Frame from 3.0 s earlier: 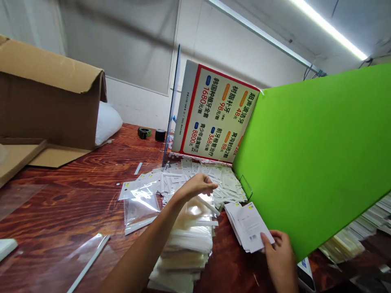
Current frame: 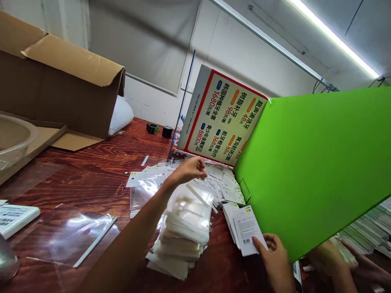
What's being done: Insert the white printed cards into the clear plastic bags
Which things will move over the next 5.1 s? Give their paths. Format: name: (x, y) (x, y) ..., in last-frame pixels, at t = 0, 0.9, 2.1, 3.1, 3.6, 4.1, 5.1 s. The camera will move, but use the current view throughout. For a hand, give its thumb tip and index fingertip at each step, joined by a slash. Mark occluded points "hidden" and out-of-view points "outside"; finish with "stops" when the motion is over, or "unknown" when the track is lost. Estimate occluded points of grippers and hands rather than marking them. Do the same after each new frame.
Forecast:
white printed card: hidden (230, 212) (233, 198) (245, 179) hidden hidden hidden
clear plastic bag: (199, 186) (215, 178) (232, 201) (245, 179) hidden hidden hidden
white printed card: hidden hidden hidden (242, 227) (242, 227) (243, 228) (233, 223)
clear plastic bag: hidden hidden hidden (191, 211) (192, 205) (194, 200) (215, 185)
left hand: (205, 175)/(203, 169) (221, 167)/(214, 161) (235, 191)/(235, 188) (221, 188)/(208, 190) unknown

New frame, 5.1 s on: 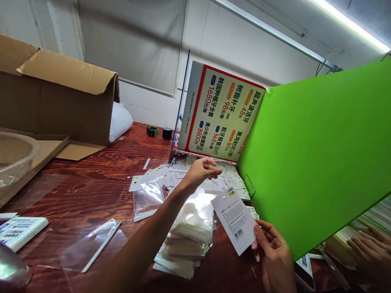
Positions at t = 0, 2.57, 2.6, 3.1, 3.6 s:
white printed card: (235, 221) (227, 182) (227, 182) hidden hidden
clear plastic bag: (214, 184) (227, 182) (227, 182) hidden hidden
clear plastic bag: hidden (192, 211) (192, 211) (195, 210) (193, 200)
left hand: (223, 172)/(216, 167) (216, 182)/(204, 188) (211, 180)/(199, 186) (191, 200)/(186, 194) (191, 183)/(191, 184)

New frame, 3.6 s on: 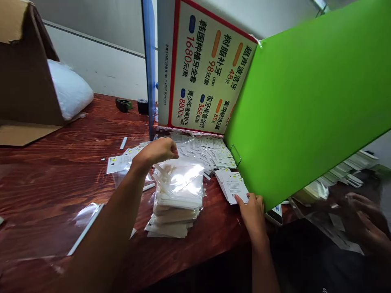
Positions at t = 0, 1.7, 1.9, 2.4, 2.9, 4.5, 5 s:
white printed card: (235, 187) hidden (234, 186) (238, 186) (218, 182) hidden hidden
clear plastic bag: (178, 173) (190, 160) (190, 159) (195, 156) (200, 152) hidden hidden
left hand: (175, 157)/(176, 158) (218, 147)/(212, 149) (216, 145)/(212, 146) (218, 143)/(213, 143) (214, 142)/(211, 147) (179, 174)/(176, 165) (175, 159)/(176, 161)

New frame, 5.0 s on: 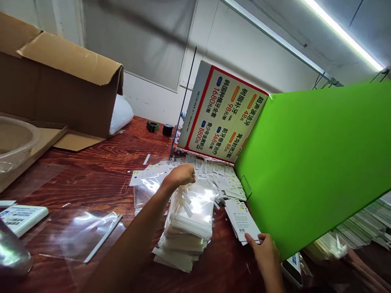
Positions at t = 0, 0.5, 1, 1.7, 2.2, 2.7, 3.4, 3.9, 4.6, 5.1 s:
white printed card: (243, 221) (242, 219) (242, 220) (244, 222) (247, 225) (245, 225) (228, 240) (239, 235) (235, 205) (228, 186)
clear plastic bag: (192, 199) (204, 172) (214, 175) (223, 213) (208, 211) hidden hidden hidden hidden hidden
clear plastic bag: hidden hidden hidden hidden hidden (193, 204) (214, 186) (223, 198) (221, 185) (228, 184)
left hand: (192, 182)/(193, 184) (204, 169)/(202, 171) (216, 167)/(214, 169) (222, 208)/(223, 209) (220, 194)/(225, 192) (191, 184)/(191, 186) (226, 169)/(219, 164) (236, 183)/(231, 178) (226, 169)/(220, 169) (232, 176)/(230, 172)
right hand: (249, 231)/(256, 235) (245, 225)/(259, 218) (239, 230)/(255, 223) (240, 231)/(260, 227) (241, 235)/(264, 230) (241, 236)/(261, 231) (230, 266)/(244, 241) (234, 257)/(257, 244) (230, 220)/(249, 214) (223, 208)/(234, 195)

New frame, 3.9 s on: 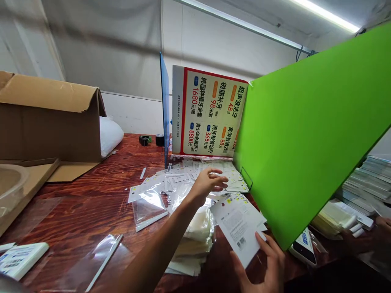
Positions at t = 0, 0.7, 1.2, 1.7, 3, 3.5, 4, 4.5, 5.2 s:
white printed card: (238, 229) (229, 200) (219, 182) (231, 182) hidden hidden hidden hidden hidden
clear plastic bag: (217, 195) (213, 183) (219, 181) (230, 186) hidden hidden hidden hidden hidden
white printed card: hidden hidden hidden hidden (241, 210) (245, 212) (246, 200) (225, 173) (217, 164)
clear plastic bag: hidden hidden hidden hidden (193, 208) (196, 189) (202, 171) (186, 145) (183, 149)
left hand: (227, 178)/(223, 174) (214, 166)/(209, 167) (220, 172)/(219, 168) (232, 191)/(232, 192) (187, 194)/(185, 188) (201, 170)/(200, 174) (200, 155)/(199, 162) (172, 131)/(169, 137) (177, 136)/(173, 132)
right hand: (235, 253)/(257, 234) (225, 216)/(243, 206) (216, 205)/(227, 190) (227, 199)/(241, 183) (240, 211)/(246, 207) (247, 214)/(258, 215) (254, 196)/(258, 196) (236, 155)/(238, 158) (224, 147)/(229, 149)

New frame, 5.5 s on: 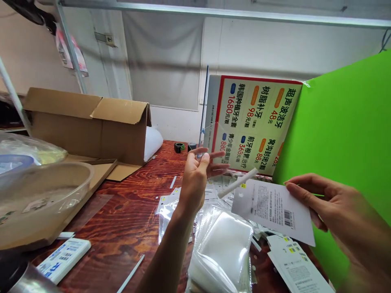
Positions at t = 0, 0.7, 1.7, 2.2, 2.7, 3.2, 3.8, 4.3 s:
white printed card: (272, 209) (288, 222) (273, 196) (270, 192) (251, 175) (247, 167) (251, 173) (253, 163)
clear plastic bag: (225, 169) (219, 171) (229, 174) (232, 177) (245, 173) (246, 166) (251, 174) (253, 165)
left hand: (211, 153)/(207, 150) (205, 155)/(200, 152) (220, 160)/(213, 157) (222, 160)/(215, 157) (228, 161)/(218, 157) (242, 165)/(237, 159) (243, 172)/(242, 165) (250, 173)/(247, 169)
right hand: (284, 188)/(284, 187) (305, 193)/(296, 197) (291, 178)/(286, 182) (289, 177)/(287, 180) (276, 187)/(270, 170) (274, 180)/(272, 151) (251, 203)/(251, 158) (252, 187)/(254, 165)

